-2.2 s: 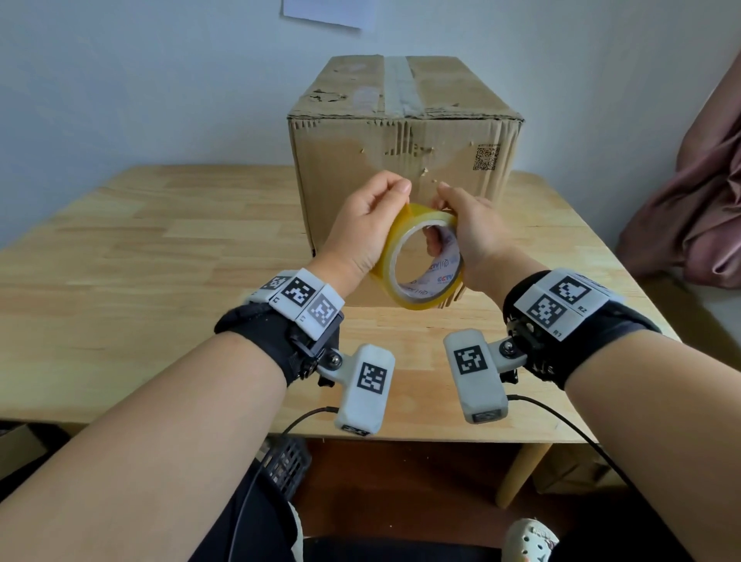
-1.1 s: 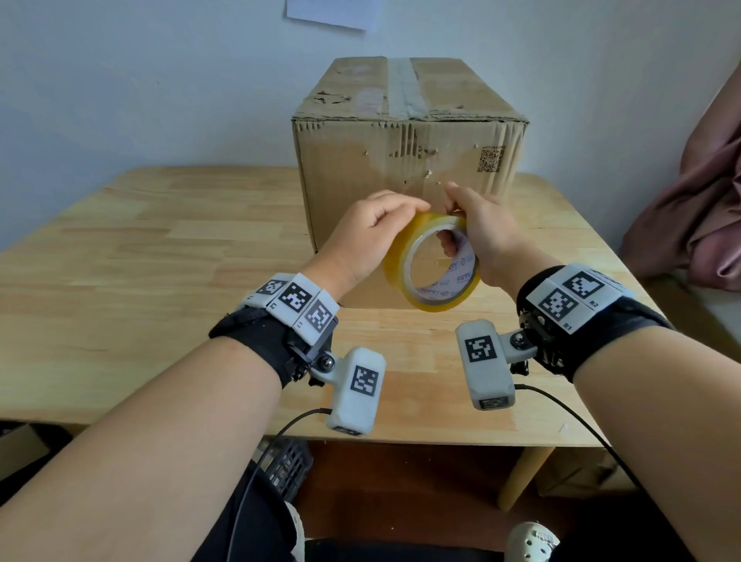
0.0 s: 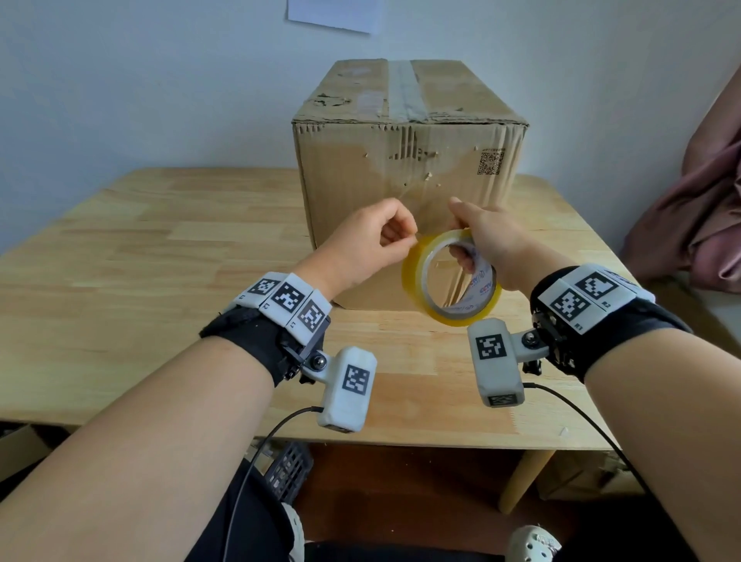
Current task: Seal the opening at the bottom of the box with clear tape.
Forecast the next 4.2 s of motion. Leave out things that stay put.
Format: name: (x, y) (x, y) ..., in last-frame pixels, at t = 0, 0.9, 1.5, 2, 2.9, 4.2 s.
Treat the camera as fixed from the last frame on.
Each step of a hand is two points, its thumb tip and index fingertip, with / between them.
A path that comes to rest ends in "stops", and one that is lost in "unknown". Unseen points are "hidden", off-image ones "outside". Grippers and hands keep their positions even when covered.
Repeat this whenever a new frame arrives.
yellowish roll of clear tape: (452, 277) (450, 277) (423, 286) (442, 308) (432, 127) (419, 20)
left hand: (414, 239)/(413, 225) (415, 216)/(417, 223) (381, 231)/(380, 244) (378, 232)/(370, 242) (236, 58)/(220, 83) (277, 123)/(234, 136)
right hand: (450, 200)/(455, 235) (454, 222)/(443, 252) (399, 253)/(393, 238) (385, 263)/(401, 258) (351, 59)/(421, 59) (337, 70)/(344, 67)

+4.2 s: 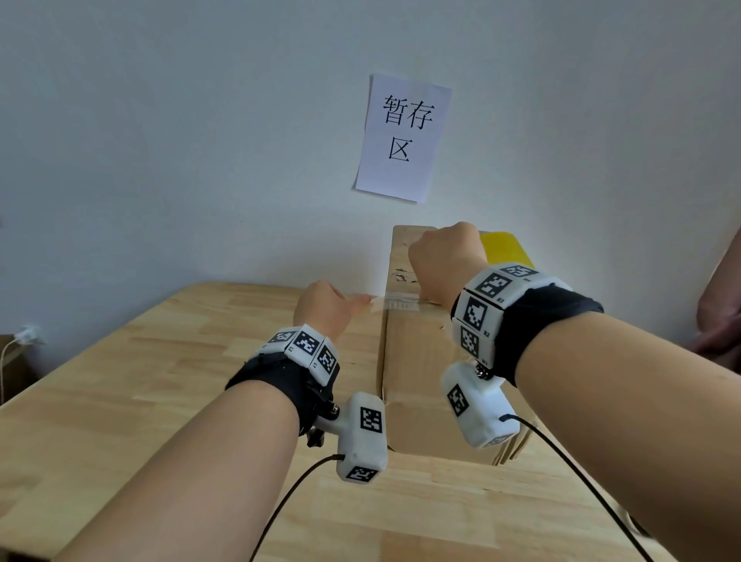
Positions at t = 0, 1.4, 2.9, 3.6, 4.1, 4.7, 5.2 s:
yellowish roll of clear tape: (500, 251) (485, 267) stops
left hand: (372, 296)/(342, 308) (382, 311)/(375, 337) (373, 299)/(384, 296) (386, 315)/(395, 283) (393, 316)/(397, 276) (392, 324)/(396, 283) (394, 313)/(401, 282)
right hand: (430, 270)/(441, 274) (454, 259)/(511, 227) (455, 260)/(510, 230) (455, 259)/(509, 230) (457, 261)/(517, 230) (451, 272)/(503, 230) (455, 271)/(508, 231)

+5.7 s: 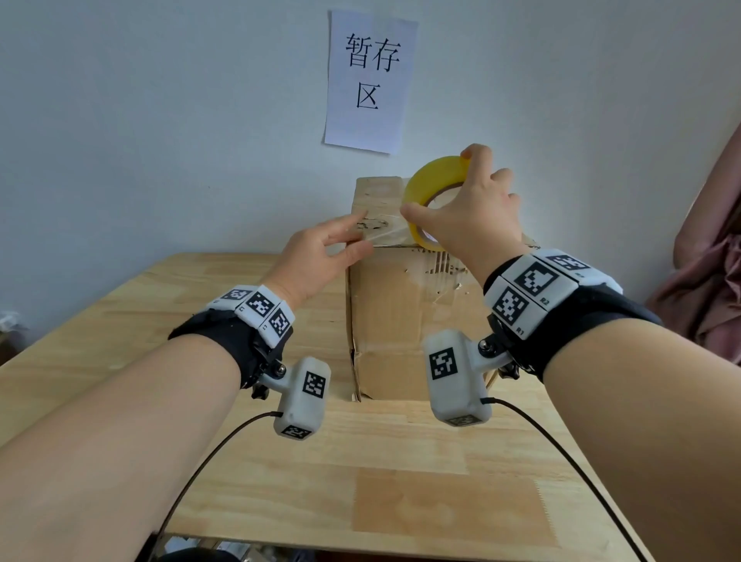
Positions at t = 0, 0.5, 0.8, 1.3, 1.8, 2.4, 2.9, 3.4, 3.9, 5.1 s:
yellowish roll of clear tape: (443, 203) (437, 174) (467, 200) (460, 202) (468, 202) (447, 204) (502, 201) (499, 201) (492, 211) (485, 192)
left hand: (370, 244)/(368, 211) (362, 257)/(364, 230) (367, 256)/(375, 235) (368, 258)/(377, 239) (381, 252)/(386, 243) (364, 256)/(375, 234) (385, 255)/(393, 232) (374, 254)/(391, 230) (365, 259)/(367, 244) (374, 275)/(372, 239)
right hand: (408, 205)/(461, 160) (400, 172)/(451, 128) (430, 204)/(473, 156) (424, 221)/(463, 161) (428, 193)/(487, 161) (413, 179)/(472, 154) (461, 202)/(524, 155) (527, 204)/(518, 220) (538, 221)/(531, 141) (449, 172)/(508, 137)

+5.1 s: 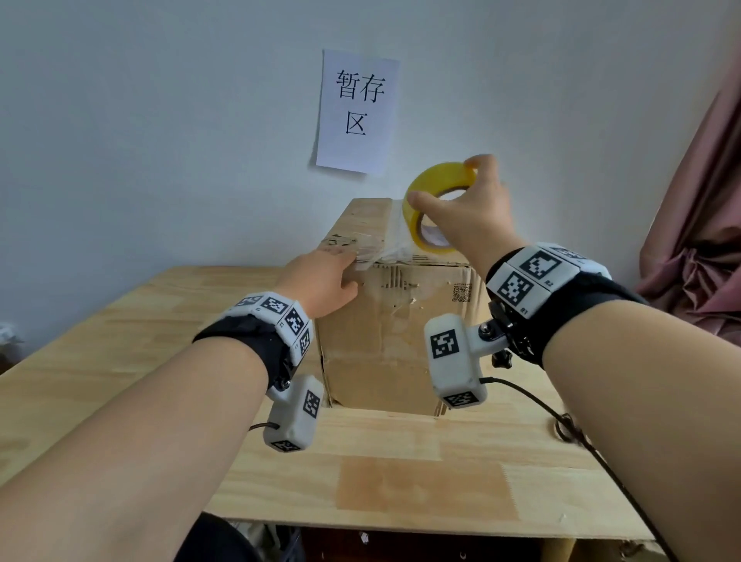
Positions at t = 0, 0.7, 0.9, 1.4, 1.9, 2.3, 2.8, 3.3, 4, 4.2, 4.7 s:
yellowish roll of clear tape: (443, 209) (473, 225) (474, 224) (467, 226) (467, 224) (493, 228) (491, 227) (492, 227) (458, 229) (457, 219) (492, 247)
left hand: (355, 279)/(354, 249) (389, 285)/(388, 250) (390, 281)/(383, 260) (412, 283)/(407, 253) (418, 285)/(414, 251) (423, 287)/(418, 253) (416, 283)/(412, 251) (434, 286)/(432, 251) (413, 271)/(413, 247) (411, 269)/(411, 253) (420, 280)/(422, 255)
right hand: (412, 192)/(462, 165) (434, 217)/(482, 182) (436, 215)/(484, 182) (429, 223)/(476, 183) (429, 213)/(485, 187) (458, 232)/(508, 188) (451, 224)/(490, 189) (455, 210)/(498, 188) (437, 190)/(481, 196) (428, 192)/(476, 181) (463, 221)/(513, 208)

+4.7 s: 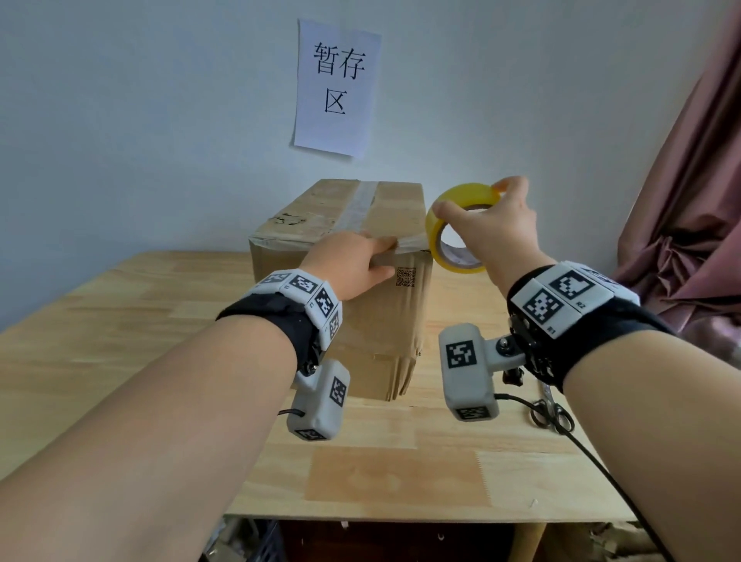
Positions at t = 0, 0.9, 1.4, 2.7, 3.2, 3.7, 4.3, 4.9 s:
yellowish roll of clear tape: (465, 227) (499, 268) (488, 279) (461, 312) (443, 321) stops
cardboard box: (346, 287) (346, 287) (346, 287) (346, 287) (346, 287) (346, 287) (346, 287) (395, 269)
left hand: (394, 264)/(397, 238) (414, 275)/(406, 243) (427, 279)/(428, 238) (431, 283)/(432, 237) (338, 272)/(336, 241) (307, 262)/(266, 213) (395, 305)/(314, 274) (309, 244)/(309, 245)
right hand: (438, 200)/(490, 188) (466, 249)/(514, 232) (467, 250)/(500, 242) (455, 277)/(490, 278) (398, 270)/(395, 244) (423, 239)/(402, 251) (438, 247)/(388, 231) (380, 238)/(346, 217)

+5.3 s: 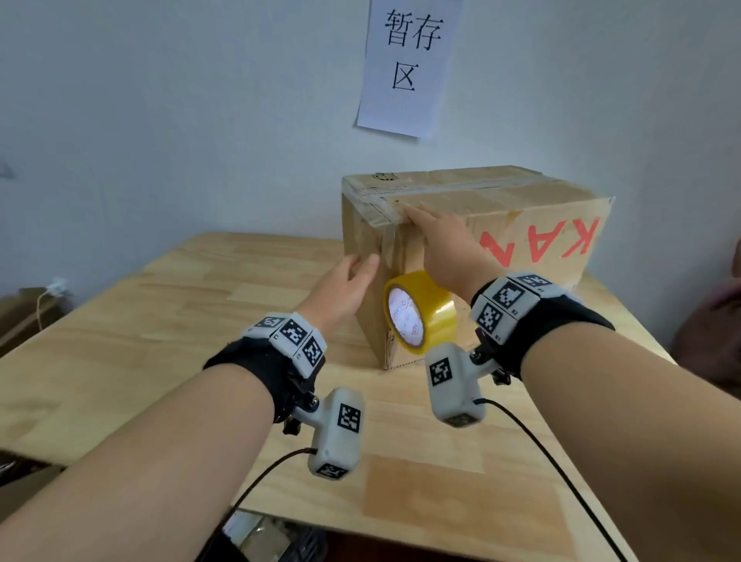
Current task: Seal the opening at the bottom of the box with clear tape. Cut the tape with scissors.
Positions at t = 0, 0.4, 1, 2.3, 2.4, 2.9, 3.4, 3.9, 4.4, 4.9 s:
yellowish roll of clear tape: (419, 312) (436, 322) (363, 303) (389, 308) (400, 311) (400, 312) (389, 317) (347, 309) stops
cardboard box: (469, 257) (472, 266) (472, 266) (472, 266) (472, 266) (472, 266) (471, 248) (506, 259) (509, 262) (499, 263)
black-handled scissors: hidden hidden (636, 417) (491, 335) (486, 333) (480, 228) (453, 199) (422, 196) (414, 199) (393, 238)
left hand: (377, 254)/(366, 256) (435, 308)/(427, 303) (514, 371)/(517, 375) (401, 329)/(381, 361) (403, 294)/(375, 304) (430, 270)/(369, 263) (424, 254)/(392, 258) (373, 253)/(363, 258) (365, 252)/(350, 273) (344, 263)/(344, 265)
right hand: (436, 243)/(405, 203) (557, 354)/(544, 336) (616, 434)/(616, 427) (458, 344)/(490, 331) (454, 345)/(487, 325) (468, 260)/(476, 238) (446, 229)/(462, 202) (411, 230)/(450, 206) (408, 231)/(441, 207) (387, 276)/(413, 268)

